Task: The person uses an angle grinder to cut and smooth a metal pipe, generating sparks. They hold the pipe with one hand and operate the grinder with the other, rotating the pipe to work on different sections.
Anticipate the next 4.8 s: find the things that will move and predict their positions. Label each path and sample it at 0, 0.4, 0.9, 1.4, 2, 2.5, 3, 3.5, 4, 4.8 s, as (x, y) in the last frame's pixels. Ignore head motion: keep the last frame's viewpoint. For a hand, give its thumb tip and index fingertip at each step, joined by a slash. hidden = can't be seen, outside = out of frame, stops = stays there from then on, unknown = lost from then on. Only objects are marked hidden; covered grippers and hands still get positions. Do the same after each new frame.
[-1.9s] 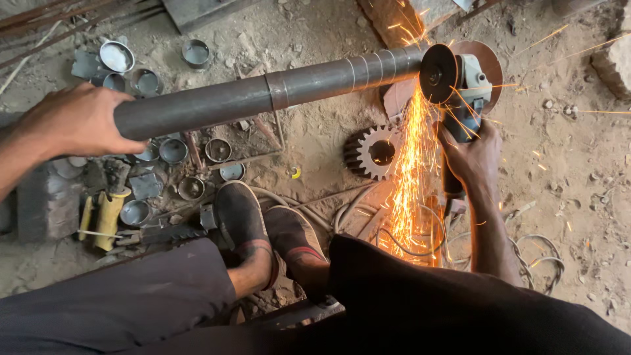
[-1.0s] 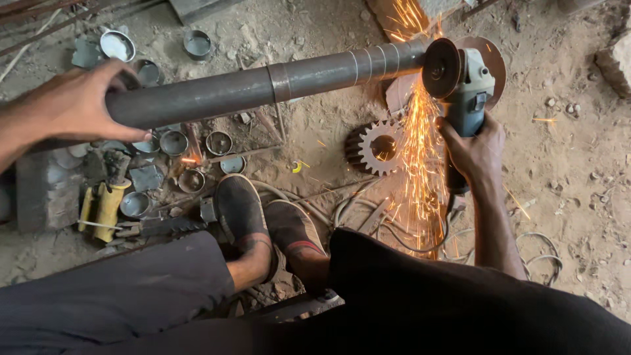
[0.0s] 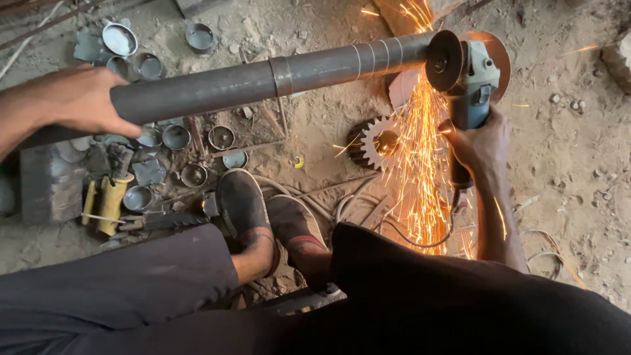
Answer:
blue and grey angle grinder: (471, 99) (469, 100) (469, 101) (468, 103) (468, 102) (467, 104) (463, 108) (477, 127) (483, 151) (463, 110)
left hand: (132, 136)/(123, 107) (132, 137)/(118, 94) (135, 133)/(120, 92) (139, 127)/(118, 95) (133, 134)/(127, 95) (134, 133)/(122, 87) (132, 136)/(123, 95) (127, 137)/(116, 88) (130, 138)/(119, 112) (126, 141)/(114, 117)
right hand: (445, 125)/(462, 116) (446, 125)/(462, 118) (444, 127)/(461, 118) (445, 126)/(461, 122) (445, 125)/(458, 121) (440, 126)/(459, 121) (439, 129)/(456, 127) (449, 157)/(484, 134) (455, 167)/(492, 153) (439, 127)/(464, 113)

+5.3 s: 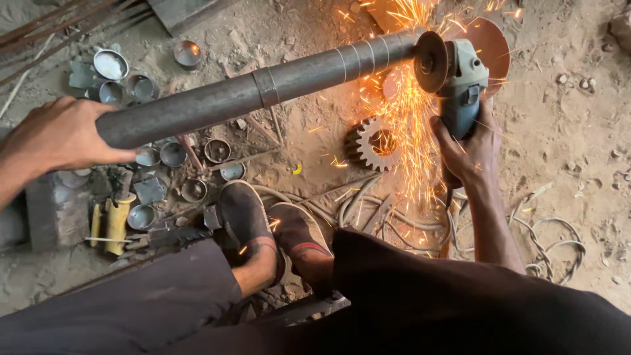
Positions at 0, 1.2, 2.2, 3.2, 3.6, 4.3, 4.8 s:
left hand: (130, 162)/(118, 123) (132, 157)/(109, 112) (139, 156)/(121, 100) (134, 153)/(114, 107) (135, 152)/(107, 118) (136, 155)/(119, 105) (137, 152)/(121, 109)

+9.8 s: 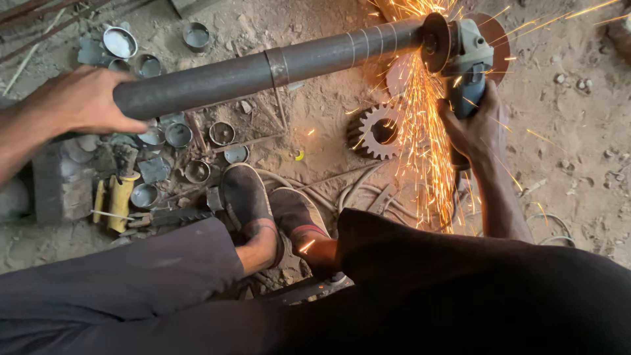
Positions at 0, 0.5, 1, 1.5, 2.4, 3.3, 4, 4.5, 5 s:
long dark metal pipe: (235, 77) (235, 77) (236, 77) (234, 78) (225, 81) (198, 89) stops
blue and grey angle grinder: (465, 83) (462, 90) (462, 89) (462, 83) (461, 117) (451, 104) (445, 100) stops
left hand: (143, 134)/(137, 93) (143, 131)/(129, 85) (141, 129)/(122, 92) (146, 133)/(124, 87) (157, 131)/(122, 66) (300, 83)/(293, 55) (300, 88)/(288, 55) (302, 87)/(290, 51) (299, 80)/(290, 48)
right hand: (442, 103)/(468, 92) (444, 113)/(467, 93) (441, 115)/(473, 93) (443, 110)/(472, 97) (440, 140)/(447, 121) (426, 122)/(447, 110) (421, 118)/(443, 108) stops

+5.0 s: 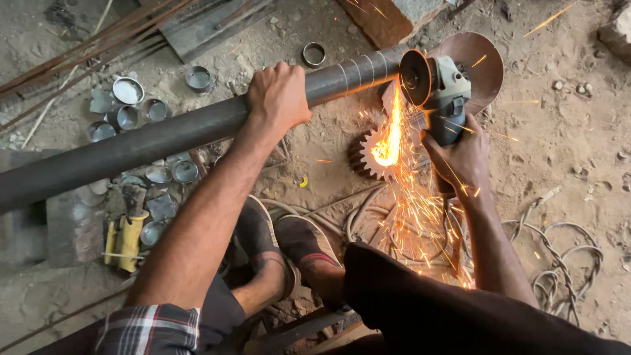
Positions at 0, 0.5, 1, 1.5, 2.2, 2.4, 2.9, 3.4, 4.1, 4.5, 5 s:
blue and grey angle grinder: (446, 114) (447, 111) (445, 115) (446, 113) (445, 112) (449, 109) (447, 110) (444, 112) (448, 105) (451, 96) (450, 97)
right hand: (423, 135)/(444, 124) (427, 133)/(449, 124) (426, 137)/(447, 122) (425, 135)/(448, 118) (428, 135)/(449, 121) (429, 132)/(452, 121) (428, 133)/(452, 123) (424, 135)/(449, 123) (424, 131)/(447, 113) (433, 120)/(451, 108) (430, 124)/(447, 117)

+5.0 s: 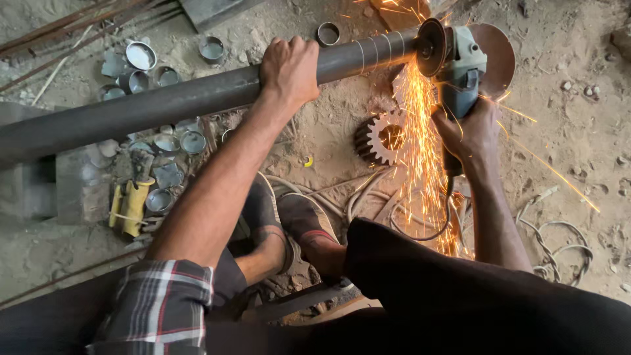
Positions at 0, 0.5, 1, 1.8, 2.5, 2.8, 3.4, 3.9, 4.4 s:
long dark metal pipe: (213, 94) (215, 91) (218, 91) (225, 90) stops
blue and grey angle grinder: (459, 88) (462, 88) (459, 95) (464, 129) (462, 96) (462, 93) (463, 95) stops
left hand: (304, 83)/(301, 50) (315, 94)/(300, 51) (309, 92)/(296, 53) (321, 90)/(303, 49) (313, 93)/(297, 63) (316, 93)/(296, 59) (314, 92)/(299, 56) (312, 90)/(300, 56) (311, 88)/(301, 53)
right hand: (437, 113)/(455, 108) (440, 113)/(460, 104) (436, 119)/(459, 108) (441, 150)/(458, 135) (439, 118)/(464, 100) (441, 112)/(461, 97) (443, 117)/(464, 102) (442, 118)/(462, 104) (439, 120)/(462, 108)

